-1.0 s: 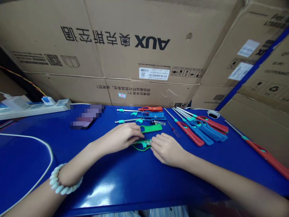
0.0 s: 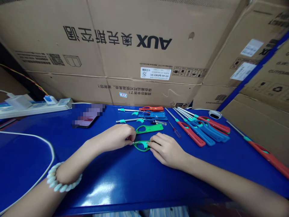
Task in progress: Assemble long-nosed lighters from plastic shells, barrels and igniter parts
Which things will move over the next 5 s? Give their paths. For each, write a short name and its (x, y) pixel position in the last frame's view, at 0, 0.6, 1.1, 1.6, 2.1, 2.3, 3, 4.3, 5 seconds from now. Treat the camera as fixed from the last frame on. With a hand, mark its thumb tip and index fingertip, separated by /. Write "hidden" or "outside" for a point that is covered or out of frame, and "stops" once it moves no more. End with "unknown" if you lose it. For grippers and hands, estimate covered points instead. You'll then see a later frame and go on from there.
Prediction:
green shell cover: (150, 128) (150, 128) (150, 129) (151, 128) (155, 123) (155, 126) (156, 129) (152, 143) (152, 143)
left hand: (130, 142)/(131, 145) (129, 139)/(131, 144) (129, 139)/(131, 144) (133, 138)/(132, 143) (137, 125)/(142, 121) (137, 124)/(140, 123) (139, 127)/(141, 125) (135, 141)/(136, 141) (135, 141)/(136, 143)
right hand: (151, 148)/(149, 148) (156, 137)/(154, 136) (161, 132)/(159, 133) (162, 127)/(162, 131) (165, 121)/(166, 124) (163, 121)/(165, 125) (162, 124)/(161, 124) (157, 149)/(156, 142) (157, 150)/(156, 142)

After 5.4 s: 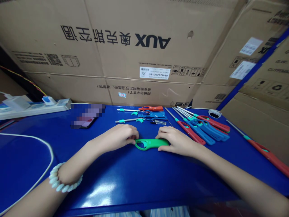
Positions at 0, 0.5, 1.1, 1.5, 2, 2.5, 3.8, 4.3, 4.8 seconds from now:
green lighter body with metal barrel: (147, 146) (147, 147) (147, 146) (148, 146) (147, 146) (147, 142) (149, 138) (154, 142) (153, 143)
left hand: (136, 140)/(136, 143) (136, 140)/(136, 143) (134, 142)/(135, 144) (135, 142)/(135, 144) (135, 144)/(137, 143) (135, 140)/(138, 140) (144, 135)/(146, 138) (149, 142)/(150, 143) (149, 145)/(150, 143)
right hand: (157, 150)/(156, 142) (157, 151)/(156, 142) (157, 151)/(156, 142) (155, 151)/(157, 143) (156, 153)/(157, 143) (156, 146)/(157, 143) (157, 144)/(158, 142) (155, 146)/(159, 146) (156, 147)/(158, 146)

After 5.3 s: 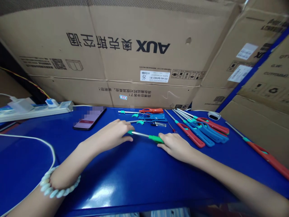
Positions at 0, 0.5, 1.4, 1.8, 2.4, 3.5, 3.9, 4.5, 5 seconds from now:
green lighter body with metal barrel: (154, 139) (153, 140) (152, 144) (153, 145) (153, 145) (149, 137) (148, 137) (150, 144) (153, 146)
green shell cover: (158, 139) (157, 141) (155, 145) (156, 145) (155, 145) (152, 137) (152, 137) (154, 144) (156, 146)
left hand: (131, 139)/(133, 135) (138, 139)/(134, 139) (147, 146)/(140, 146) (148, 144)/(142, 146) (152, 145)/(143, 148) (146, 142)/(144, 138) (145, 138)/(141, 139) (149, 146)/(148, 146) (151, 148)/(154, 145)
right hand: (159, 145)/(161, 143) (160, 144)/(161, 142) (160, 145)/(159, 145) (160, 147)/(160, 146) (164, 143)/(160, 145) (155, 143)/(159, 140) (156, 143)/(154, 140) (154, 152)/(156, 148) (168, 131)/(167, 134)

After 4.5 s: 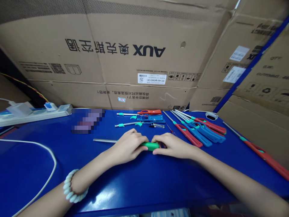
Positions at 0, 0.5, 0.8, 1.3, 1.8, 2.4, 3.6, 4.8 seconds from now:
left hand: (147, 147)/(147, 147) (149, 149)/(152, 146) (149, 153)/(153, 149) (147, 152)/(151, 150) stops
right hand: (152, 153)/(154, 149) (165, 132)/(164, 135) (169, 137)/(167, 139) (166, 135)/(165, 139) (158, 142)/(158, 146) (154, 144)/(156, 145) (157, 138)/(160, 135) (165, 127)/(166, 128)

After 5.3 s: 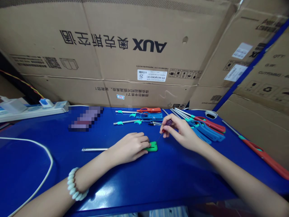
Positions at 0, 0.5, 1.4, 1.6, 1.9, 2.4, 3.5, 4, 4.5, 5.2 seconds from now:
small red-handled screwdriver: (167, 127) (164, 129) (163, 129) (164, 129) (163, 130) (161, 130) (163, 131) (159, 129) (159, 131) (157, 132)
right hand: (164, 126)/(164, 126) (161, 132)/(156, 125) (162, 131)/(154, 123) (159, 133)/(156, 125) (161, 133)/(155, 126) (158, 133)/(153, 125) (157, 134)/(154, 127) (159, 134)/(152, 128) stops

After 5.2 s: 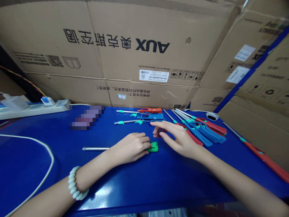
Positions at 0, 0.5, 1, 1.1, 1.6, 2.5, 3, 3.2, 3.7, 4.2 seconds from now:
green shell cover: (154, 147) (153, 147) (153, 147) (154, 147) (154, 147) (154, 147) (153, 147) (153, 147) (157, 153) (151, 149)
small red-handled screwdriver: (159, 132) (159, 132) (159, 132) (160, 132) (159, 135) (177, 121) (172, 122) (173, 124) (174, 129) (174, 129)
left hand: (149, 151)/(149, 149) (148, 151)/(149, 149) (148, 151)/(149, 149) (148, 151)/(149, 149) (148, 151)/(149, 149) (149, 152)/(150, 149) (147, 153)/(150, 150) (147, 153)/(150, 149) (150, 151)/(155, 150) (146, 139)/(150, 140)
right hand: (161, 134)/(152, 128) (161, 133)/(153, 129) (161, 134)/(151, 129) (161, 133)/(152, 128) (162, 135)/(151, 129) (170, 122)/(174, 121) (173, 124)/(171, 124) (174, 130)/(170, 129) (153, 151)/(153, 141) (156, 154)/(147, 145)

